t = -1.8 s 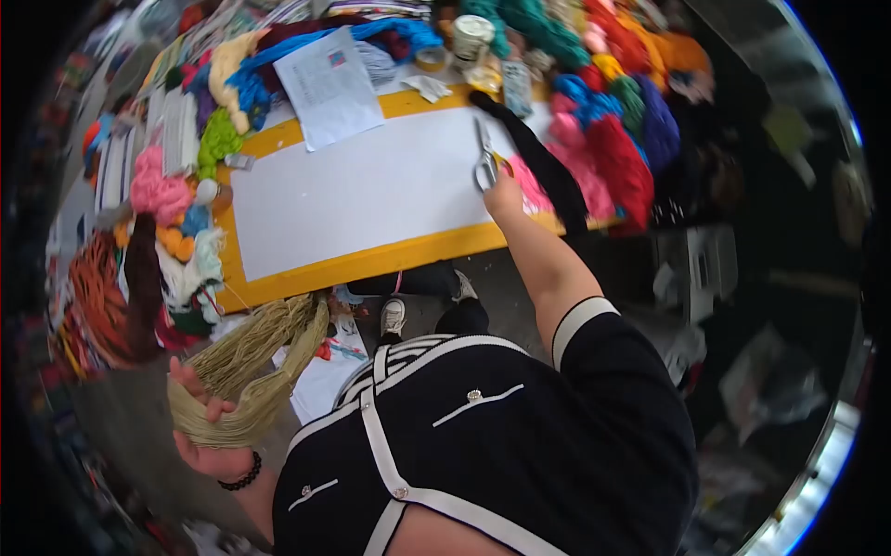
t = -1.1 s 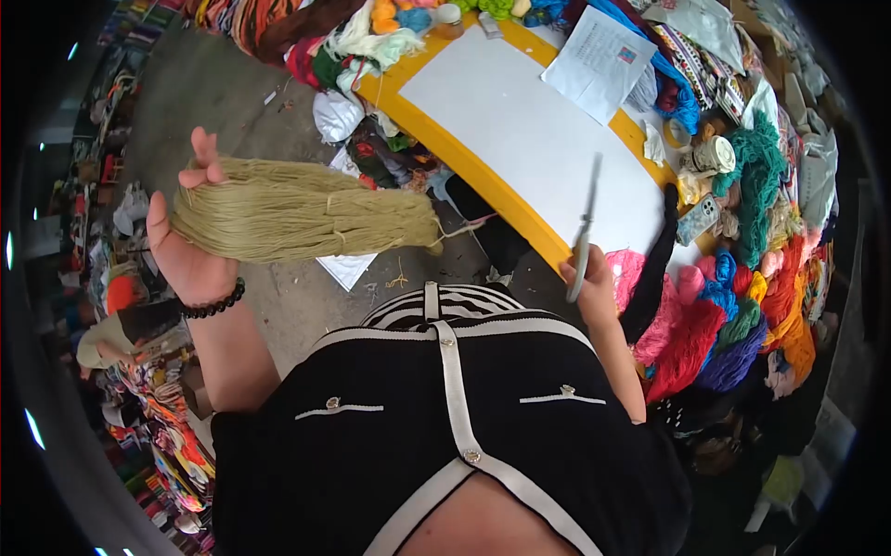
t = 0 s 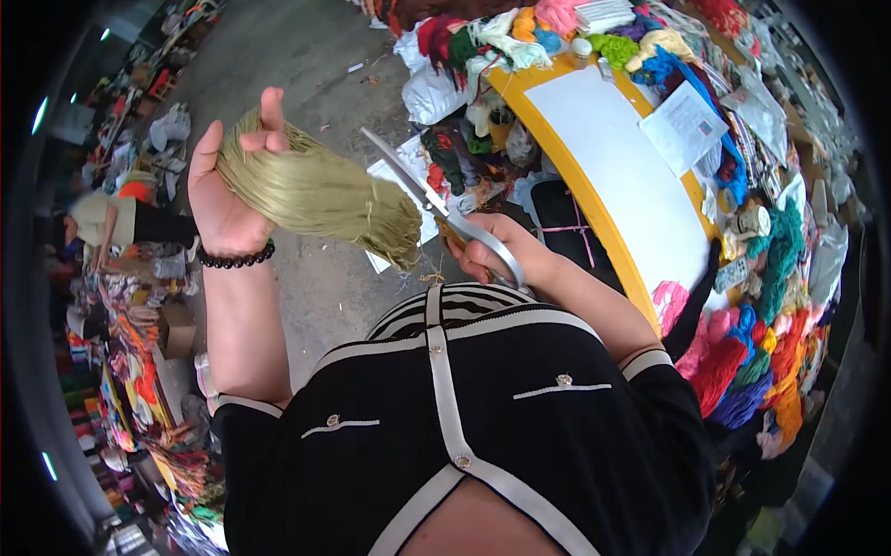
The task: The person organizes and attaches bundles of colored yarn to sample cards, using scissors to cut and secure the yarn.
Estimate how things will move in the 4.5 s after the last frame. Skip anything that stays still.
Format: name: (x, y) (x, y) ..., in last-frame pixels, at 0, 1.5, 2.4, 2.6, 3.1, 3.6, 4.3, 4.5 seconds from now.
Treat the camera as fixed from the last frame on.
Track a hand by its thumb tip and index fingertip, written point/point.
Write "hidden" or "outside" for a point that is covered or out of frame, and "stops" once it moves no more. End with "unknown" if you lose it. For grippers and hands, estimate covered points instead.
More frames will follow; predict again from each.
olive green yarn bundle: (313, 192) (189, 317) (230, 176) (240, 141) (257, 277) (353, 270) (338, 267) (341, 269)
large metal scissors: (443, 211) (425, 245) (479, 146) (482, 166) (464, 146) (353, 208) (421, 257) (411, 257)
right hand: (472, 251)/(462, 260) (485, 265)/(463, 280) (478, 202)/(479, 202) (463, 204)/(475, 203) (433, 187)/(426, 172) (380, 259)/(387, 210) (451, 281)/(472, 283) (448, 283)/(462, 283)

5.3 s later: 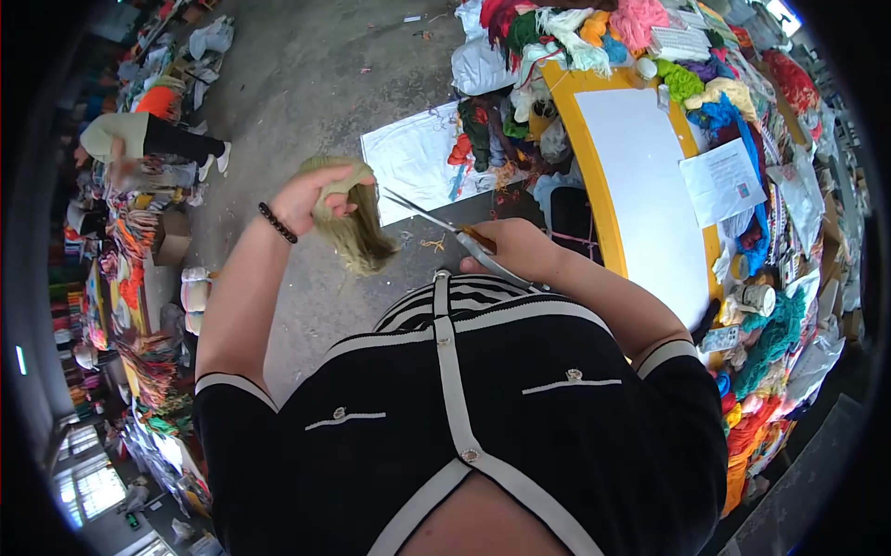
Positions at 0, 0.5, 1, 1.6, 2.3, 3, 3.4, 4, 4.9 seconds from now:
olive green yarn bundle: (354, 222) (379, 187) (369, 232) (371, 237) (374, 249) (281, 171) (227, 197) (159, 283) hidden
large metal scissors: (459, 234) (417, 215) (422, 224) (414, 238) (434, 239) (655, 272) (645, 287) hidden hidden
left hand: (347, 168)/(370, 181) (344, 198)/(352, 204) (352, 239)/(360, 244) (354, 266)/(343, 270) (355, 267)/(352, 259) (170, 93)/(204, 86) (43, 159)/(65, 134) unknown
right hand: (460, 266)/(485, 252) (431, 218)/(413, 260) (438, 238)/(451, 268) (425, 247)/(452, 278) (436, 260)/(464, 281) (644, 277)/(652, 289) (633, 268)/(646, 266) (295, 250)/(304, 258) unknown

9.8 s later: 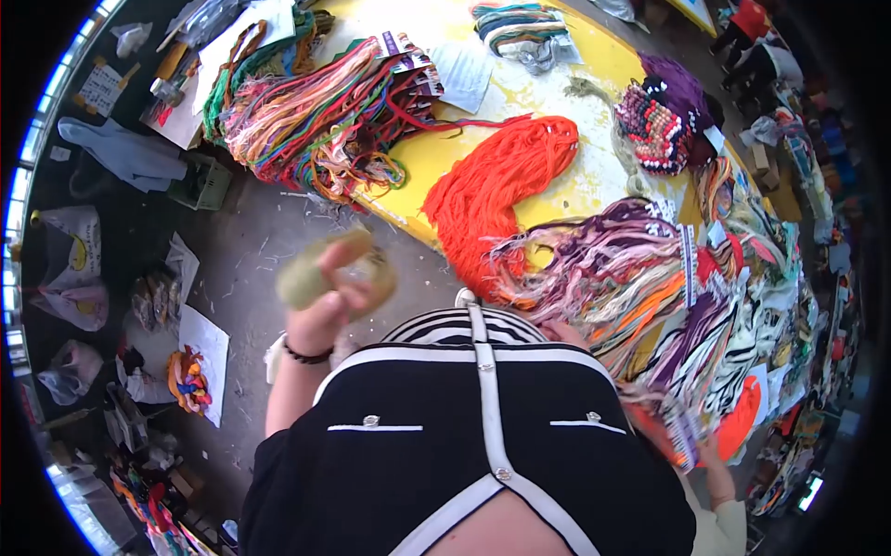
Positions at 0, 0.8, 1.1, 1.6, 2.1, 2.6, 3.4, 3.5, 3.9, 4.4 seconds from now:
olive green yarn bundle: (323, 271) (243, 151) (284, 131) (334, 156) (452, 209) (445, 191) (258, 105) (257, 96) (286, 96) (301, 119)
stack of sample cards with multicolored threads: (331, 114) (331, 114) (331, 114) (331, 114) (331, 114) (331, 114) (347, 92) (351, 92) (363, 114) (367, 126)
left hand: (338, 298)/(340, 242) (208, 121)/(224, 101) (264, 112)/(276, 112) (307, 105)/(321, 110) (394, 113)/(416, 116) (378, 102)/(399, 104) (266, 89)/(256, 75) (270, 81)/(260, 70) (312, 89)/(305, 77) (329, 119)/(330, 107)
right hand: (553, 322)/(544, 324) (495, 254)/(488, 259) (496, 264)/(491, 265) (554, 306)/(559, 308) (585, 331)/(604, 317) (594, 330)/(604, 319) (384, 47)/(428, 33) (373, 46)/(419, 26) (387, 99)/(427, 69) (389, 103)/(428, 82)

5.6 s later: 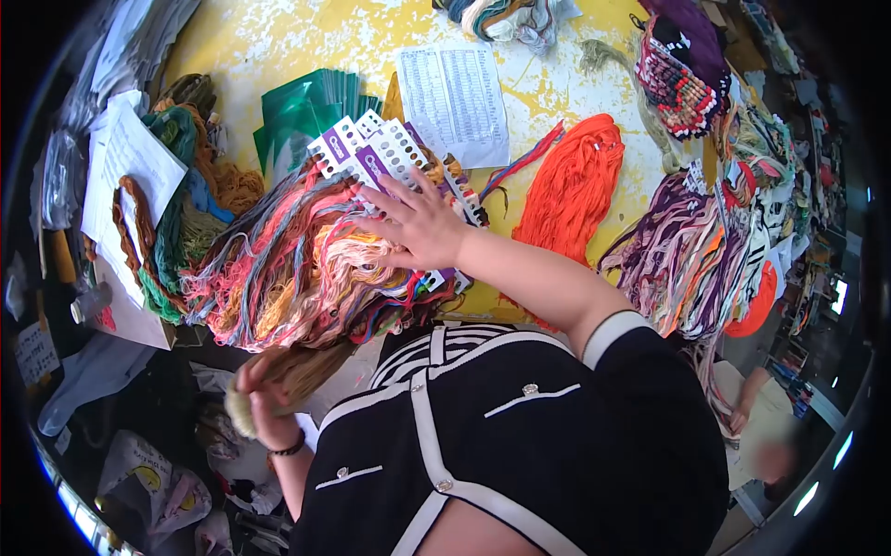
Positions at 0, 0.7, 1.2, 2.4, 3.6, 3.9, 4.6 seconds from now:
olive green yarn bundle: (285, 378) (248, 412) (336, 426) (349, 437) (350, 441) (346, 440) (357, 440)
stack of sample cards with multicolored threads: (355, 236) (347, 283) stops
left hand: (252, 398)/(242, 366) (281, 411)/(258, 362) (400, 415)/(367, 355) (408, 434)/(394, 381) (404, 434)/(401, 397) (394, 423)/(398, 401) (398, 422)/(400, 395)
right hand: (381, 263)/(358, 223) (304, 405)/(308, 388) (391, 418)/(389, 414) (423, 425)/(412, 424) (425, 437)/(406, 433) (423, 434)/(404, 428) (418, 430)/(407, 420)

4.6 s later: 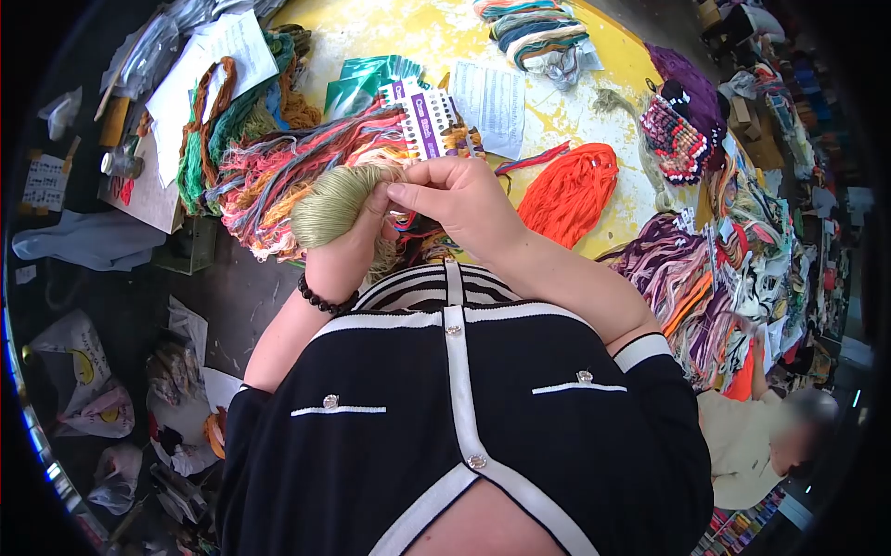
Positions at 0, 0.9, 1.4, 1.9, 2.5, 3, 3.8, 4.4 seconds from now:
olive green yarn bundle: (337, 206) (284, 207) (340, 151) (354, 144) (353, 127) (359, 122) (322, 143) (247, 208)
stack of sample cards with multicolored threads: (369, 143) (369, 143) (399, 151) (409, 148) (409, 146) (413, 147) (386, 130) (386, 130)
left hand: (382, 189)/(392, 176) (305, 178)/(318, 160) (394, 124)/(400, 121) (410, 124)/(409, 120) (398, 110)/(397, 108) (405, 106)/(404, 101) (341, 112)/(342, 109) (232, 178)/(233, 164)
right hand: (396, 197)/(388, 200) (562, 112)/(562, 112) (417, 125)/(417, 135) (422, 120)/(423, 137) (428, 125)/(427, 125) (430, 128)/(429, 128) (454, 134)/(458, 143) (348, 196)/(349, 182)

